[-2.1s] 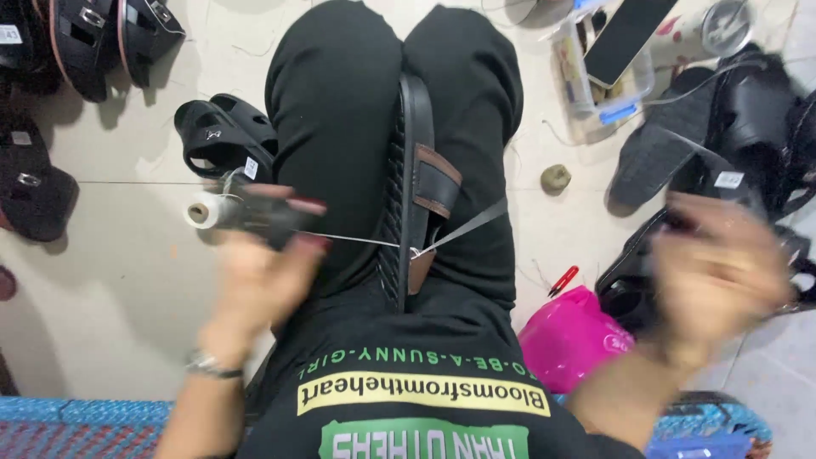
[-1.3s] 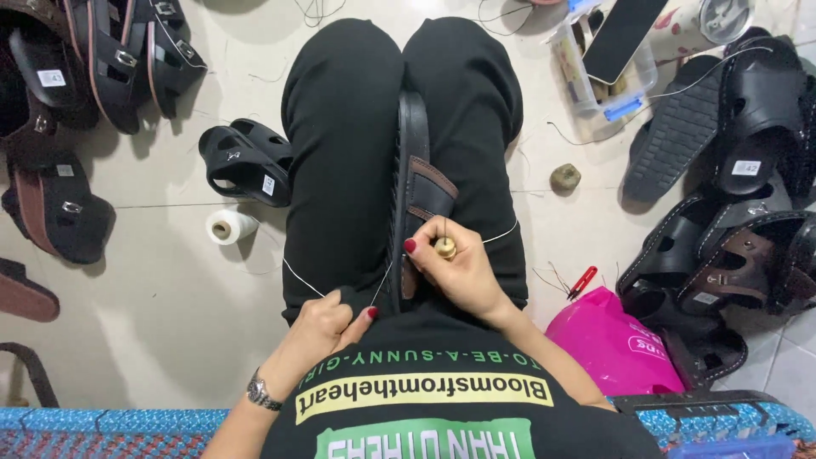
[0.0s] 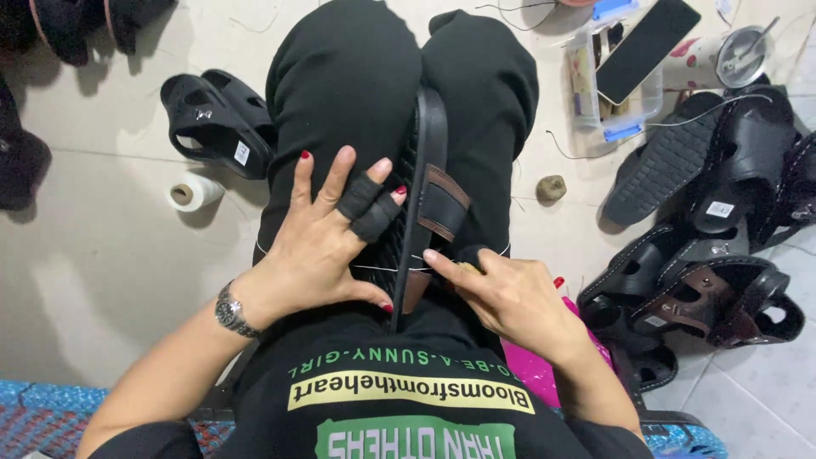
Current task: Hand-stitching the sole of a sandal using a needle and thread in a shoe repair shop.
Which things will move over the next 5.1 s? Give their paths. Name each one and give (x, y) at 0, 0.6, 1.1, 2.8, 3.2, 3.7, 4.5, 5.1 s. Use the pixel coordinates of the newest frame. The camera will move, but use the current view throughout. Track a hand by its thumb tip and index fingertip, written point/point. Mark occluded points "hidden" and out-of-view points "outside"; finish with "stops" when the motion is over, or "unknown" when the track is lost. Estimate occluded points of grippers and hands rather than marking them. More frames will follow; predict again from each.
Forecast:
black sandal with brown-trimmed straps: (422, 208) (439, 196) (439, 192) (437, 191) (437, 191) (437, 191) (438, 191) (449, 189)
wooden-handled stitching awl: (467, 268) (445, 250) (447, 246) (750, 298) (534, 248) (522, 257) (462, 243) (474, 250)
white stitching thread: (416, 269) (416, 269) (399, 241) (425, 245) (429, 248) (413, 244) (421, 244) (415, 242)
left hand: (386, 302)/(401, 192) (395, 285)/(422, 183) (383, 251)/(390, 234) (331, 228)/(332, 205) (386, 238)/(372, 229) (240, 190)/(217, 194) (408, 276)/(416, 177) (427, 277)/(407, 245)
right hand: (460, 284)/(431, 250) (438, 263)/(425, 232) (446, 255)/(434, 237) (626, 257)/(642, 259) (525, 256)/(514, 258) (506, 262)/(503, 219) (449, 252)/(439, 215) (474, 264)/(449, 233)

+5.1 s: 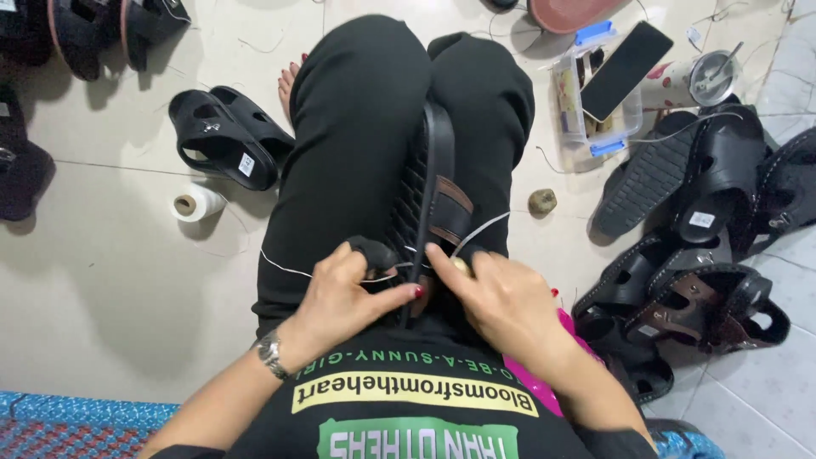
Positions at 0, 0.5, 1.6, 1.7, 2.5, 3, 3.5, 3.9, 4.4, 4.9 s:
black sandal with brown-trimmed straps: (430, 210) (419, 209) (414, 203) (414, 203) (415, 207) (423, 208) stops
wooden-handled stitching awl: (460, 266) (463, 263) (442, 254) (442, 252) (482, 284) (501, 244) (741, 309) (492, 275) (484, 246) (475, 265)
white stitching thread: (403, 265) (412, 259) (388, 262) (385, 259) (411, 257) (426, 252) (426, 255) (413, 258) (409, 257) (415, 267)
left hand: (418, 297)/(396, 268) (373, 301)/(367, 194) (363, 284)/(355, 264) (351, 290)/(362, 260) (396, 300)/(366, 215) (417, 300)/(399, 214) (253, 224)/(247, 222) (378, 295)/(371, 271) (359, 313)/(320, 332) (374, 293)/(370, 178)
right hand: (462, 279)/(435, 253) (463, 274)/(430, 243) (445, 259)/(429, 241) (444, 259)/(429, 243) (445, 280)/(455, 259) (479, 234)/(477, 237) (699, 264)/(718, 267) (475, 276)/(473, 242) (456, 244)/(460, 249) (471, 278)/(439, 246)

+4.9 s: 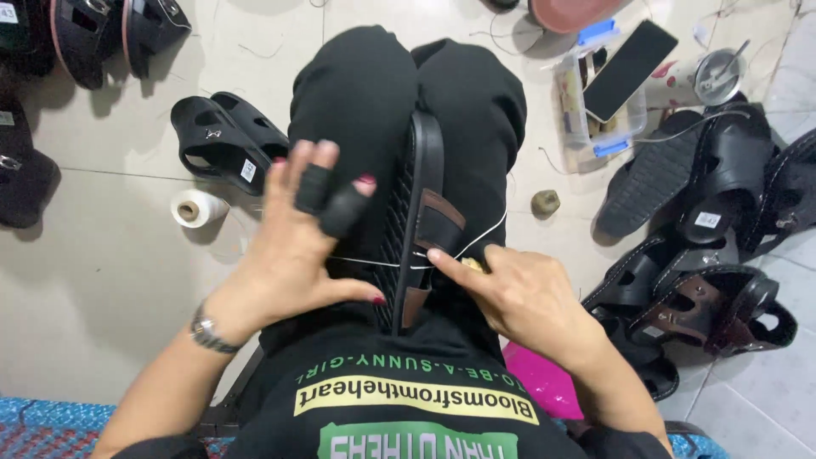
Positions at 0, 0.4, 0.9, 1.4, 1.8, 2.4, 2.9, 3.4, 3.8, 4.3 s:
black sandal with brown-trimmed straps: (420, 222) (420, 223) (416, 206) (419, 217) stops
wooden-handled stitching awl: (473, 265) (462, 261) (442, 246) (488, 285) (482, 275) (505, 287) (486, 272) (505, 223) (482, 262) (462, 253)
white stitching thread: (413, 266) (413, 266) (387, 254) (413, 259) (418, 255) (422, 252) (417, 256) (419, 244) (412, 253) (412, 253)
left hand: (372, 294)/(365, 179) (394, 298)/(407, 193) (349, 295)/(360, 267) (419, 288)/(393, 246) (394, 292)/(362, 216) (359, 258)/(350, 232) (372, 290)/(358, 276) (376, 305)/(343, 317) (285, 226)/(246, 171) (398, 288)/(411, 180)
right hand: (469, 279)/(436, 247) (463, 274)/(427, 249) (438, 262)/(420, 245) (497, 298)/(464, 267) (455, 262)/(467, 239) (550, 264)/(554, 254) (471, 274)/(472, 240) (468, 229)/(475, 234) (481, 272)/(446, 238) (463, 267)/(428, 235)

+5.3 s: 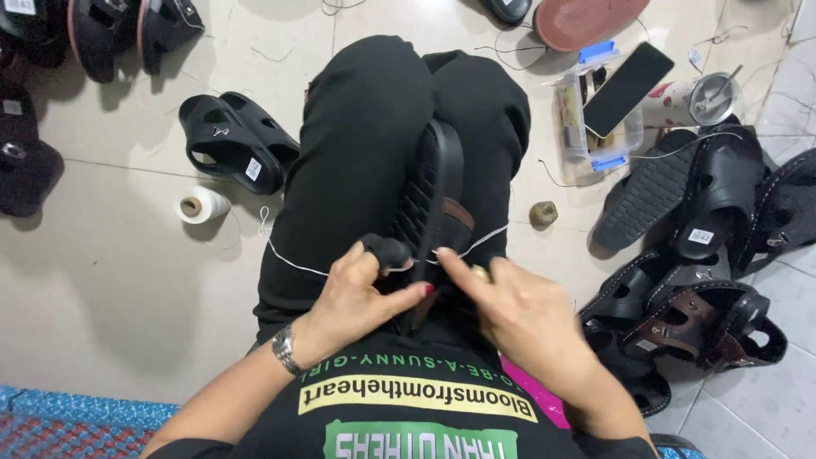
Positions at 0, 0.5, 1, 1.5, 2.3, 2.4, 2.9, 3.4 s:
wooden-handled stitching awl: (479, 274) (467, 266) (445, 255) (525, 312) (473, 279) (476, 282) (673, 286) (524, 255)
white stitching thread: (414, 261) (404, 254) (404, 249) (429, 259) (430, 250) (431, 254) (421, 251) (431, 253)
left hand: (423, 289)/(404, 260) (400, 260)/(402, 249) (391, 249)/(395, 243) (403, 290)/(380, 225) (432, 295)/(391, 259) (425, 291)/(394, 253) (343, 240)/(347, 208) (403, 269)/(361, 274)
right hand: (484, 283)/(451, 252) (466, 272)/(430, 243) (437, 256)/(434, 245) (491, 327)/(499, 260) (474, 264)/(463, 243) (467, 255)/(460, 248) (647, 257)/(644, 238) (501, 252)/(496, 259)

